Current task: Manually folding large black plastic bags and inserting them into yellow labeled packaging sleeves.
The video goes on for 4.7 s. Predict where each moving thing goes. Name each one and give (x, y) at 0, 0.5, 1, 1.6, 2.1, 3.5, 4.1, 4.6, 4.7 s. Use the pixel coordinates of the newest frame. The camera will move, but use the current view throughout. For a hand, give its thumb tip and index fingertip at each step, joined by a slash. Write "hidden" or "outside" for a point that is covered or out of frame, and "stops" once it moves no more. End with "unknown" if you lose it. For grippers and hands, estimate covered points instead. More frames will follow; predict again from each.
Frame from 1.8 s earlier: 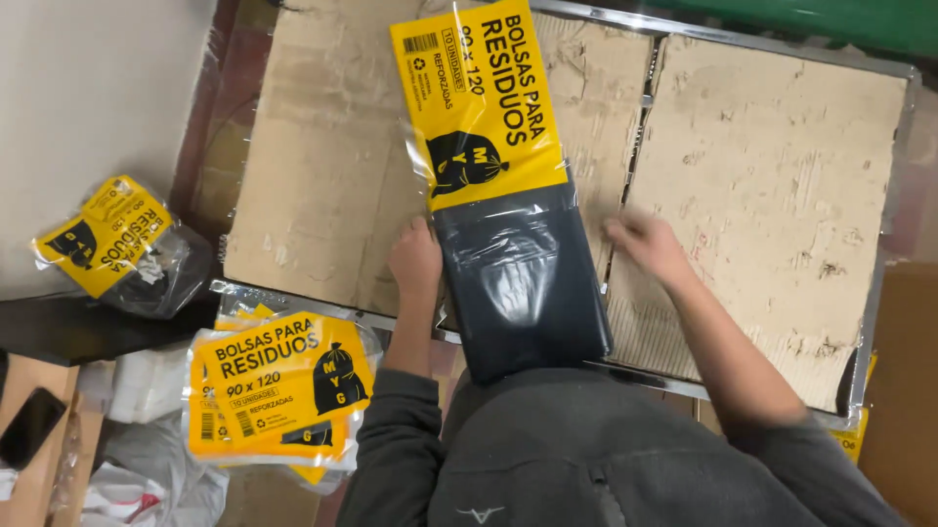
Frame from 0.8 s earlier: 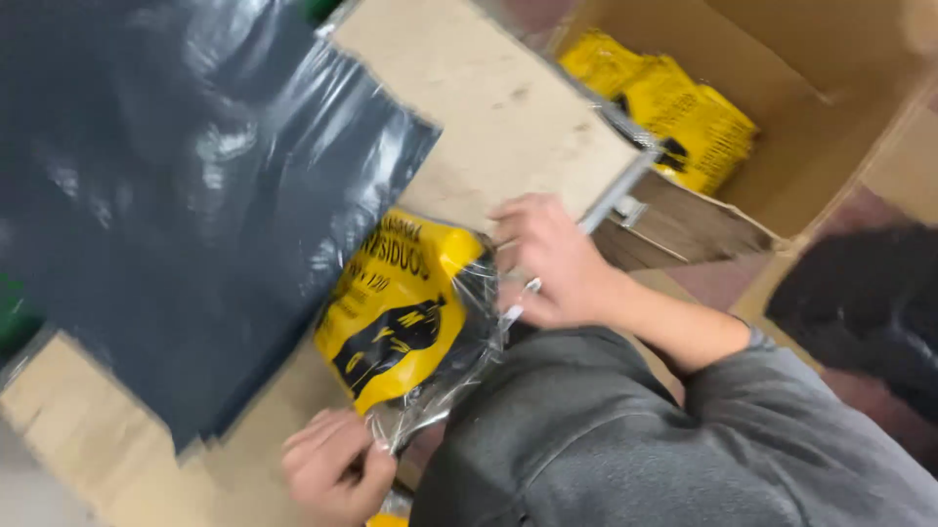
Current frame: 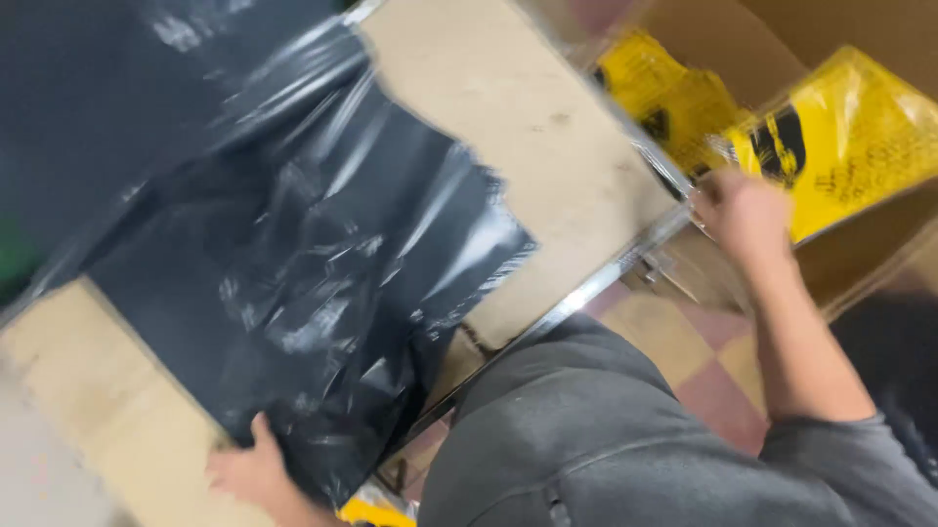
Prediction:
yellow labeled packaging sleeve: (835, 143) (705, 259) (705, 259) hidden hidden hidden hidden hidden hidden
large black plastic bags: (278, 234) (336, 252) (310, 240) (301, 259) (174, 101) (355, 213) (418, 279) (413, 279) (398, 278)
left hand: (263, 410)/(218, 444) (266, 395)/(248, 420) (268, 403)/(274, 398) (141, 526)/(157, 473) (112, 326)/(117, 337) (265, 197)/(230, 169) (183, 317)/(202, 307) (168, 326)/(136, 304) (150, 326)/(134, 310)
right hand: (692, 194)/(705, 185) (457, 189)/(466, 177) (447, 168)/(446, 153) (581, 138)/(559, 144) (413, 57)/(419, 67) (377, 17)/outside (564, 150)/(555, 142) (506, 82)/(491, 66) (498, 65)/(489, 51)

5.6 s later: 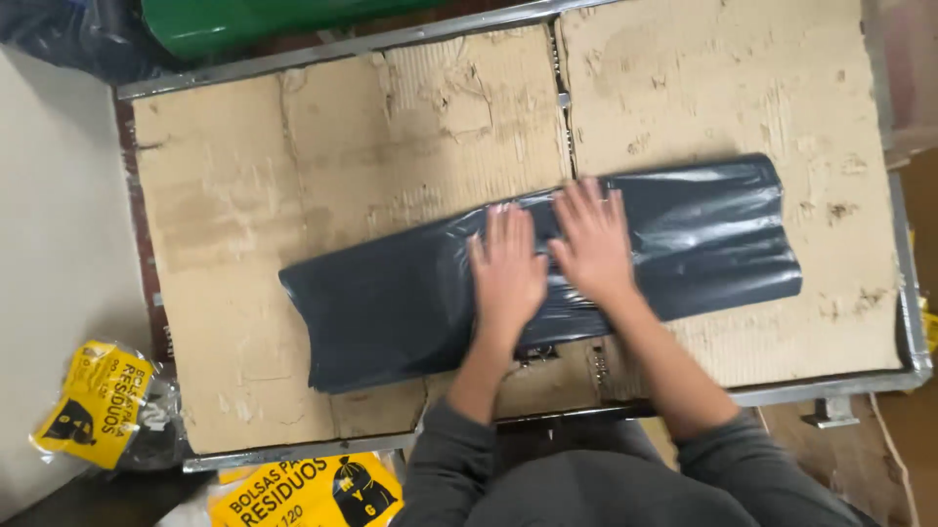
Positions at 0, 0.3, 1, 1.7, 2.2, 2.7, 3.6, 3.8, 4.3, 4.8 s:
large black plastic bags: (542, 274) (535, 239) (560, 250) (600, 296) hidden hidden (577, 298) (565, 276) (444, 331) (484, 358)
yellow labeled packaging sleeve: (305, 496) (305, 496) (305, 496) (305, 496) (281, 502) (270, 476) (348, 191) (348, 217) (328, 201) (414, 249)
left hand: (534, 251)/(509, 206) (353, 291)/(299, 274) (488, 234)/(502, 264) (589, 242)/(571, 227) (374, 433)/(362, 440) (277, 484)/(274, 476) (436, 241)/(415, 231) (416, 316)/(388, 289) (356, 314)/(343, 304) (404, 373)/(405, 346)
right hand: (555, 231)/(564, 184) (712, 188)/(761, 141) (577, 307)/(560, 306) unknown

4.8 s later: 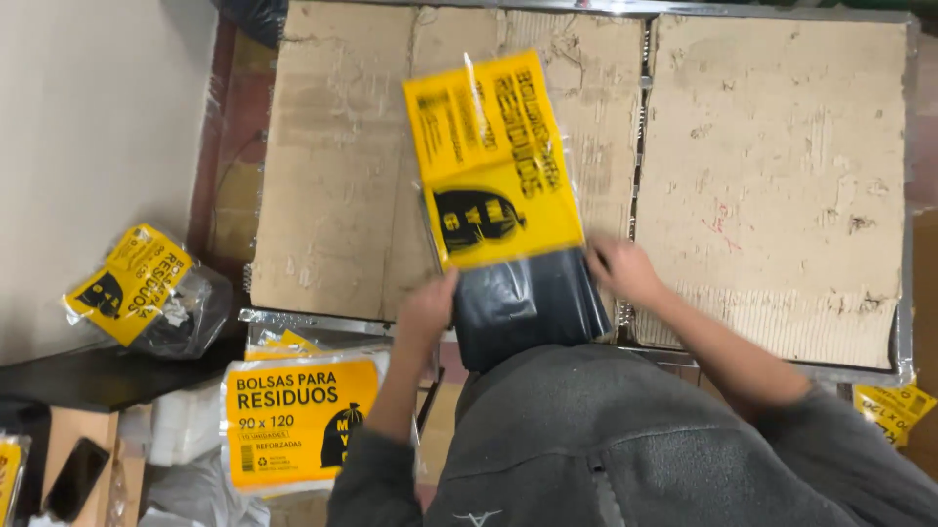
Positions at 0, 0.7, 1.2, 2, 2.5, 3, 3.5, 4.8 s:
yellow labeled packaging sleeve: (498, 168) (697, 195) outside outside stops
yellow labeled packaging sleeve: (447, 124) (523, 163) stops
large black plastic bags: hidden hidden hidden outside (589, 42) outside outside (603, 89)
left hand: (446, 296)/(454, 269) (690, 263)/(719, 254) outside outside (449, 22)/outside outside (376, 118)/(363, 134) (599, 105)/(600, 57)
right hand: (590, 255)/(596, 254) (705, 246)/(707, 196) outside (903, 285)/(910, 280) (786, 116)/(875, 69) (781, 201)/(755, 198) (756, 130)/(771, 115) (668, 82)/(674, 42)

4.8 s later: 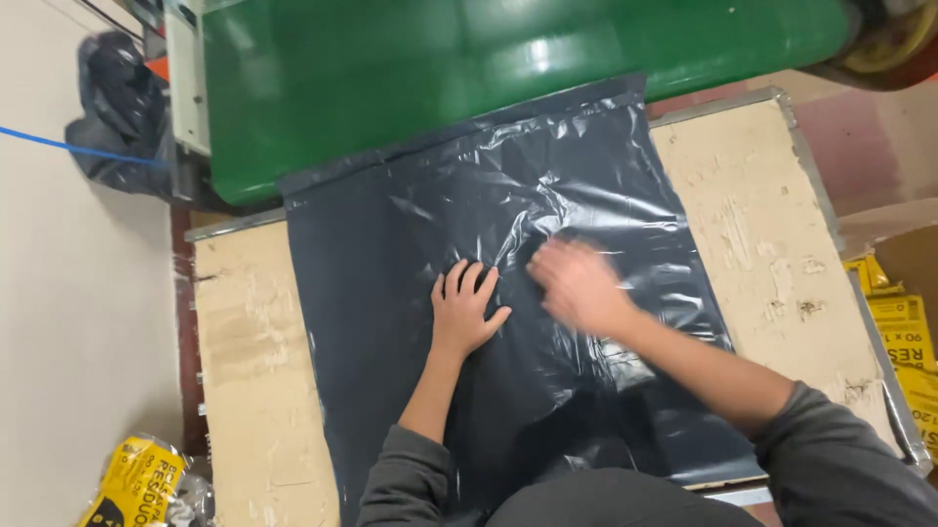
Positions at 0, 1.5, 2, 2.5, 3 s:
large black plastic bags: (506, 300) (549, 385) (509, 341) (524, 364) (534, 365)
left hand: (508, 311)/(495, 272) (349, 315)/(339, 294) (340, 442)/(340, 427) (494, 396)/(467, 353) (455, 367)/(413, 333)
right hand: (563, 284)/(557, 248) (701, 228)/(700, 211) (741, 367)/(745, 363) (553, 385)/(572, 329) (571, 328)/(592, 274)

